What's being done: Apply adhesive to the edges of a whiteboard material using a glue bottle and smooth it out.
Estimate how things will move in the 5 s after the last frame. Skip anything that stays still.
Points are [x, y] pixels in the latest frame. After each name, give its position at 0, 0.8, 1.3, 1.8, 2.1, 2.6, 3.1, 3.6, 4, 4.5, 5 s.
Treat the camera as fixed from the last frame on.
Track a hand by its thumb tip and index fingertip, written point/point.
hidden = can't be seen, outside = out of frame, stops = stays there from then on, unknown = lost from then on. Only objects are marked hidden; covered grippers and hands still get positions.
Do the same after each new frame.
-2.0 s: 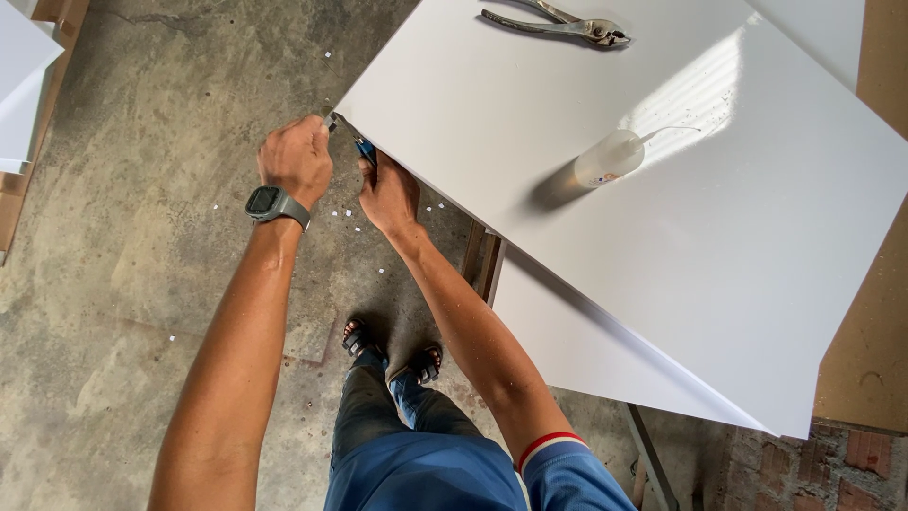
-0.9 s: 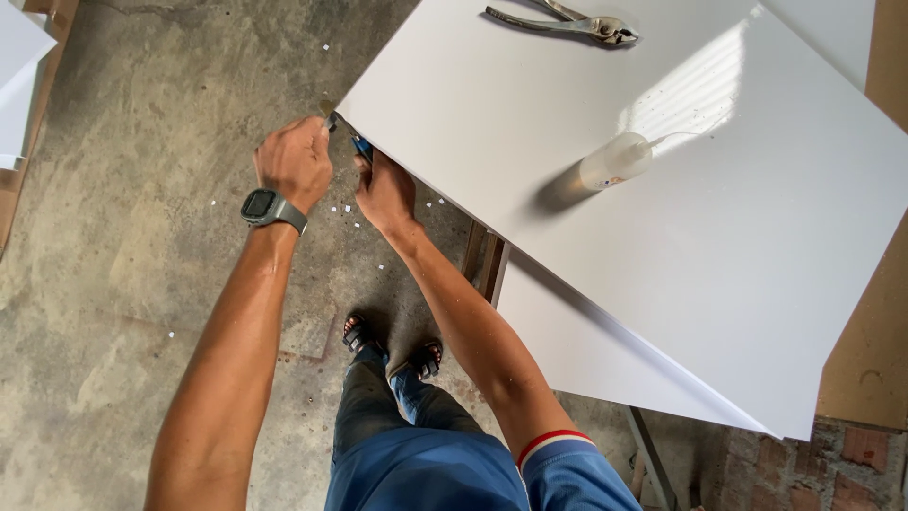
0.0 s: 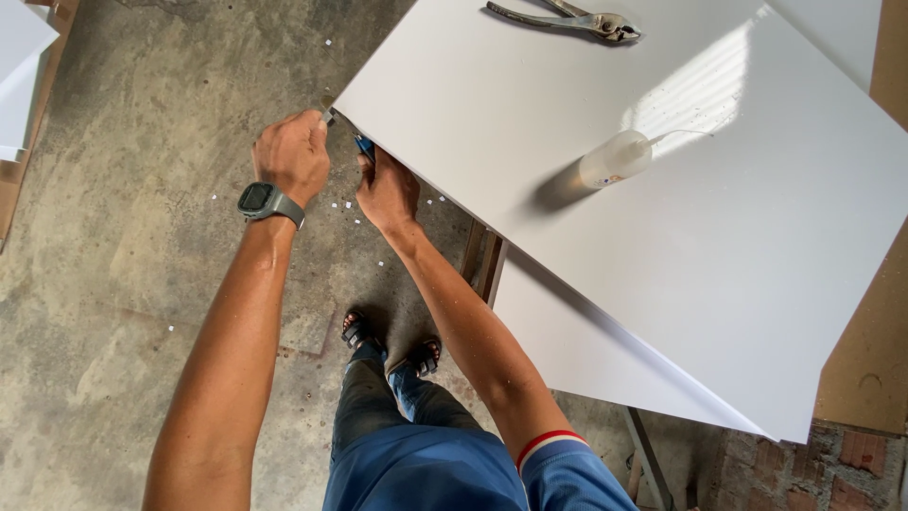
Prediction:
blue and black utility knife: [367, 149] [387, 179] [383, 140] [350, 156] [348, 164] [352, 164] [355, 172] [352, 178] [390, 157] [463, 165] [444, 137]
small notched strip: [326, 118] [330, 115] [315, 180] [320, 203] [319, 205] [316, 199] [315, 197] [330, 214] [311, 198] [332, 179] [346, 187]
left hand: [321, 124]/[318, 131] [322, 122]/[317, 130] [321, 201]/[313, 158] [338, 191]/[337, 172] [335, 197]/[337, 176] [332, 201]/[341, 175] [328, 205]/[343, 185] [339, 223]/[351, 215] [351, 194]/[338, 177] [363, 166]/[342, 154] [371, 175]/[333, 167]
right hand: [361, 158]/[370, 145] [390, 182]/[393, 180] [383, 172]/[370, 139] [377, 190]/[357, 166] [370, 193]/[358, 175] [372, 191]/[364, 175] [378, 200]/[371, 190] [379, 201]/[365, 186] [380, 173]/[376, 131] [446, 176]/[475, 145] [439, 152]/[454, 140]

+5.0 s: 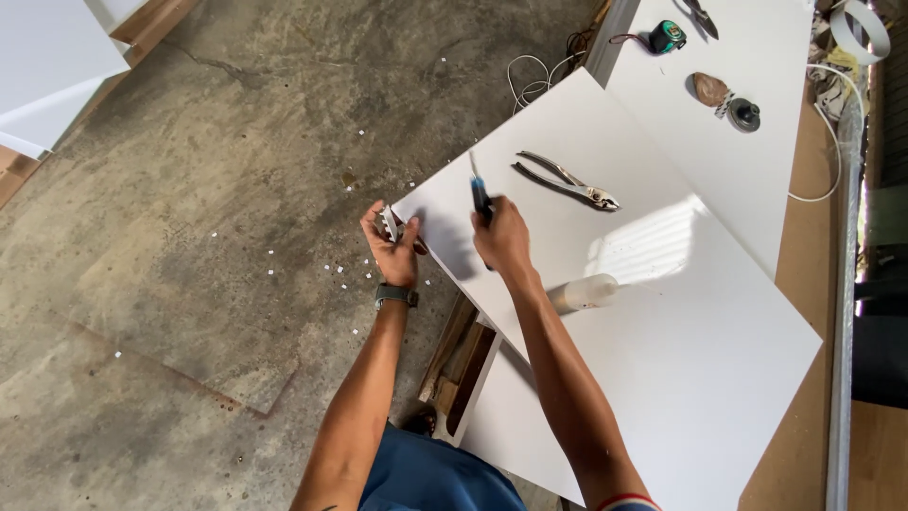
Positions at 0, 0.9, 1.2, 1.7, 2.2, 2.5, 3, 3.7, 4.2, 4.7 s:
blue and black utility knife: [482, 203] [338, 158] [372, 147] [365, 159] [369, 160] [370, 180] [382, 217] [421, 212] [408, 192] [397, 169]
small notched strip: [389, 223] [329, 180] [365, 172] [363, 177] [362, 182] [367, 206] [379, 239] [428, 295] hidden hidden
left hand: [414, 218]/[382, 204] [363, 178]/[364, 181] [387, 168]/[374, 175] [389, 173]/[385, 186] [389, 181]/[388, 187] [395, 199]/[394, 190] [402, 231]/[398, 219] [442, 283]/[449, 304] [517, 269]/[490, 262] [503, 234]/[486, 237]
right hand: [477, 213]/[489, 208] [425, 193]/[424, 176] [567, 333]/[564, 324] [577, 350]/[574, 343] [586, 344]/[593, 336] [596, 333]/[633, 321] [481, 310]/[490, 283] [423, 235]/[433, 219] [409, 213]/[419, 203] [412, 205]/[406, 148]

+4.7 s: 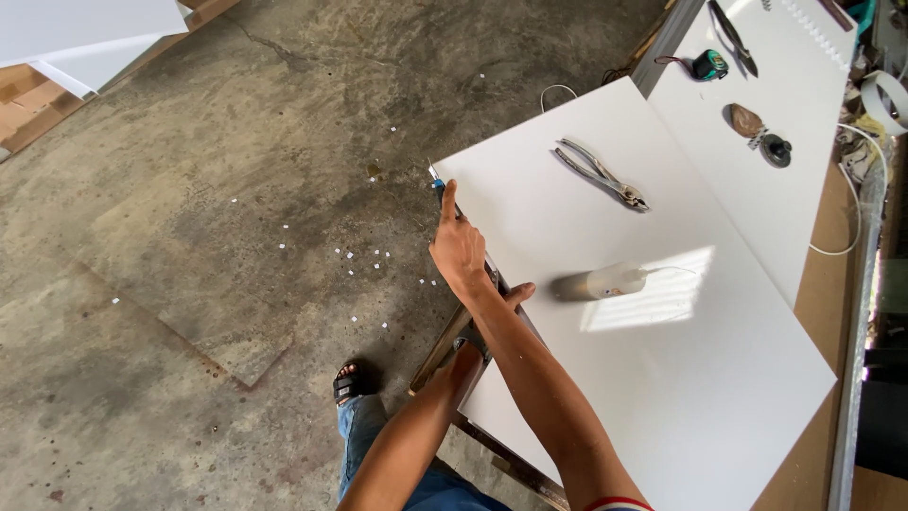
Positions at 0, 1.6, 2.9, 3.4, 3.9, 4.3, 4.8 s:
blue and black utility knife: [443, 199] [482, 248] [481, 154] [493, 151] stops
small notched strip: hidden hidden [545, 164] [556, 174] stops
left hand: [521, 278]/[502, 278] [437, 248]/[428, 239] [540, 182]/[532, 185] [551, 193]/[545, 195] stops
right hand: [448, 235]/[456, 181] [478, 249]/[474, 235] [502, 165]/[509, 178] [516, 166]/[528, 187] [524, 163]/[531, 183] stops

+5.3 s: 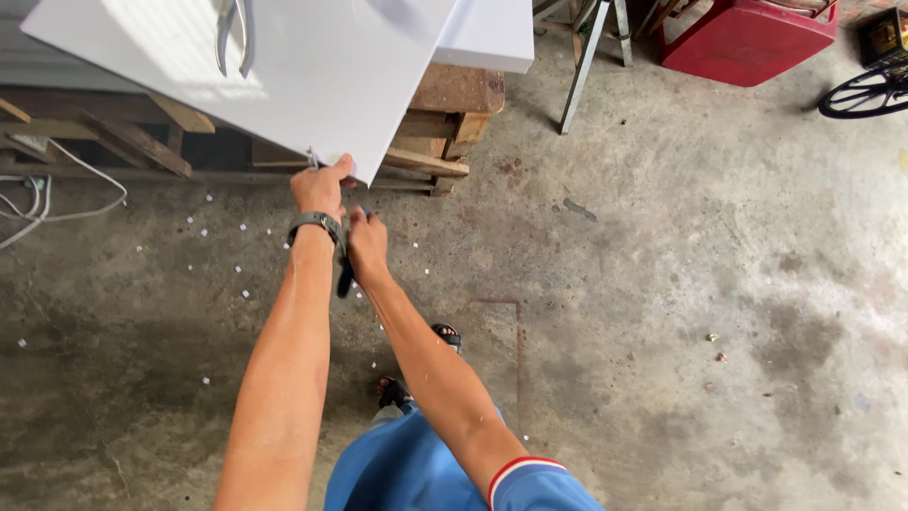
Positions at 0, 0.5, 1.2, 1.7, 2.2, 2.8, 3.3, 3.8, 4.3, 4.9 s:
blue and black utility knife: [348, 263] [353, 251] [348, 241] [351, 240] [353, 234] [353, 235] [457, 196] [484, 44] [462, 31] outside
small notched strip: [312, 159] [313, 154] [315, 154] [314, 156] [315, 154] [318, 162] [372, 186] [395, 254] [435, 306] [403, 286]
left hand: [350, 156]/[345, 167] [351, 156]/[346, 170] [348, 152]/[344, 176] [348, 152]/[346, 176] [350, 151]/[347, 175] [354, 157]/[352, 179] [399, 181]/[398, 190] [414, 242]/[380, 214] [430, 286]/[416, 267] [427, 263]/[371, 267]
right hand: [358, 207]/[348, 217] [384, 215]/[355, 220] [376, 202]/[350, 209] [378, 200]/[353, 207] [380, 196]/[357, 204] [385, 195]/[360, 202] [474, 180]/[464, 174] [474, 29]/[486, 25] [449, 15]/[454, 7] outside

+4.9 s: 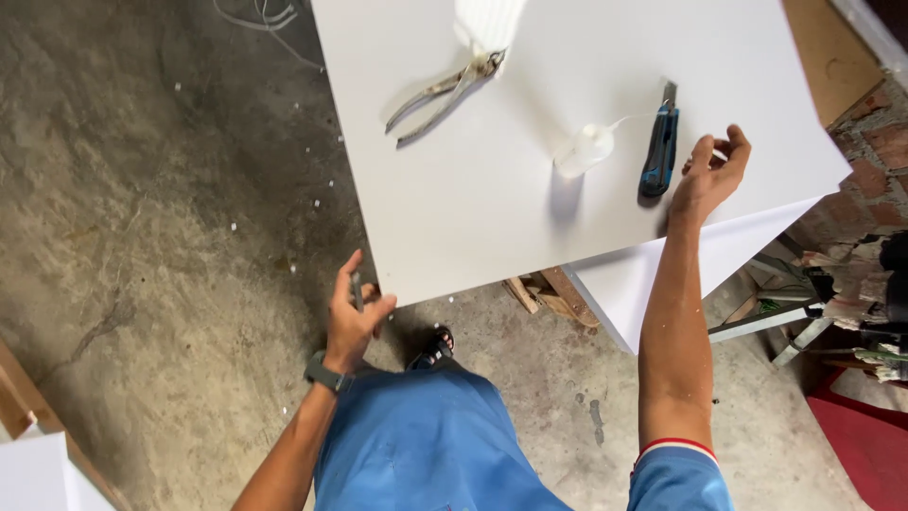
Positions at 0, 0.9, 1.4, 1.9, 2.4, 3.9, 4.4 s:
large white board: [553, 99] [553, 99] [553, 99] [553, 99] [528, 89] [375, 246] [168, 359]
blue and black utility knife: [660, 143] [660, 143] [660, 143] [660, 143] [712, 234] hidden hidden
metal slip-joint pliers: [451, 94] [438, 8] outside outside stops
translucent glue bottle: [585, 150] [523, 29] outside outside outside outside hidden
small notched strip: [357, 291] hidden hidden outside [345, 149] [133, 322] outside
left hand: [390, 296]/[359, 252] [402, 38]/[397, 10] outside outside [371, 148]/[370, 163] [173, 316]/[208, 302] outside/[83, 507]
right hand: [704, 137]/[730, 125] [511, 75]/[555, 71] outside [575, 60]/[635, 31] [685, 236]/[693, 269] [497, 317]/[490, 305] [326, 347]/[322, 334]

